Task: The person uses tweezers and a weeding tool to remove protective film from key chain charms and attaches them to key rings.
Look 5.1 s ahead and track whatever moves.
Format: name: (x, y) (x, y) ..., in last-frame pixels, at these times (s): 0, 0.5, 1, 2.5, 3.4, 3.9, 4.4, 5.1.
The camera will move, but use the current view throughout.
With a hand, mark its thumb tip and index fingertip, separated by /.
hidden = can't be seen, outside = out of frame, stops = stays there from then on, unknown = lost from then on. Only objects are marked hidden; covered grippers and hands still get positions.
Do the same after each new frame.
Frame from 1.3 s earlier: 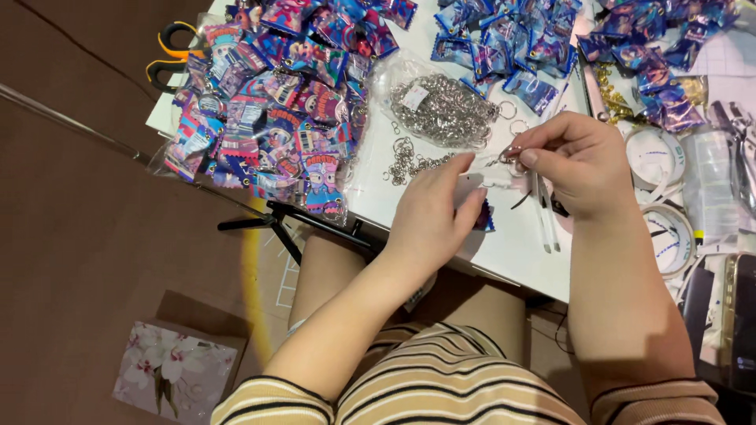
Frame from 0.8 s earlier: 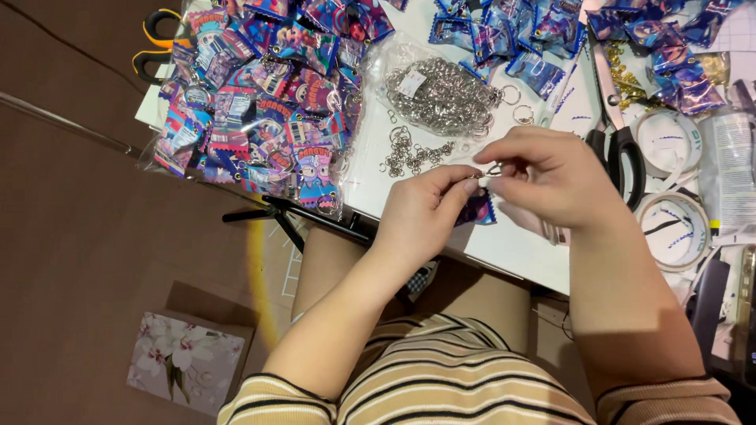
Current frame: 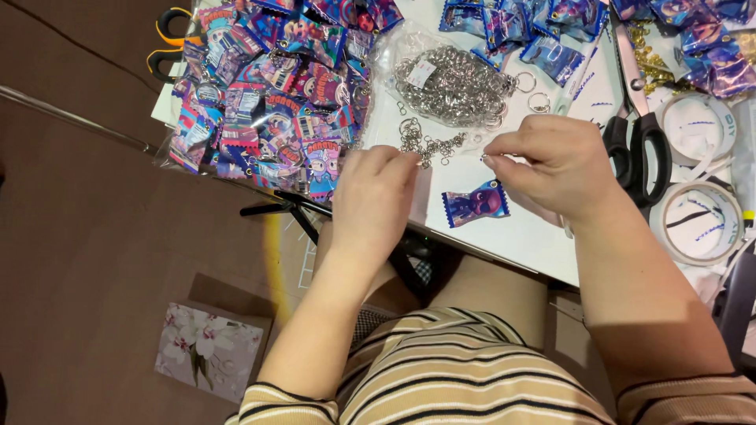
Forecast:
blue-purple candy packet charm: (475, 203) (475, 203) (475, 203) (475, 203) (475, 203) (475, 203) (475, 203) (472, 171)
silver key ring with chain: (486, 157) (485, 154) (485, 155) hidden (485, 166) hidden hidden (526, 168)
left hand: (411, 166)/(415, 158) (439, 158)/(443, 160) (459, 151)/(458, 150) (472, 150)/(496, 109) (474, 157)/(477, 152) (477, 152)/(482, 153) (479, 155)/(484, 158) (477, 186)/(465, 165)
right hand: (488, 157)/(487, 153) (488, 154)/(485, 149) (489, 154)/(485, 148) (504, 141)/(495, 147) (486, 152)/(488, 154) (492, 147)/(491, 154) (491, 151)/(490, 157) (513, 143)/(513, 137)

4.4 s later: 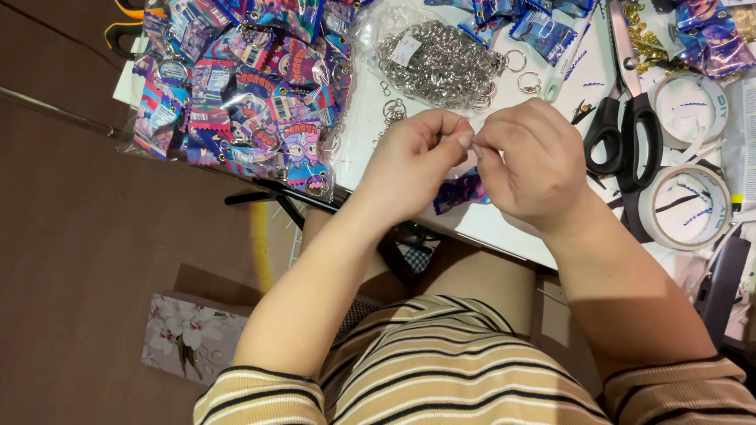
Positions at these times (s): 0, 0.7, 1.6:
blue-purple candy packet charm: (461, 190) (458, 155) (469, 139)
left hand: (466, 138)/(472, 142) (464, 172)/(452, 149) (459, 149)/(460, 131)
right hand: (479, 134)/(478, 141) (502, 126)/(502, 119) (478, 133)/(482, 130)

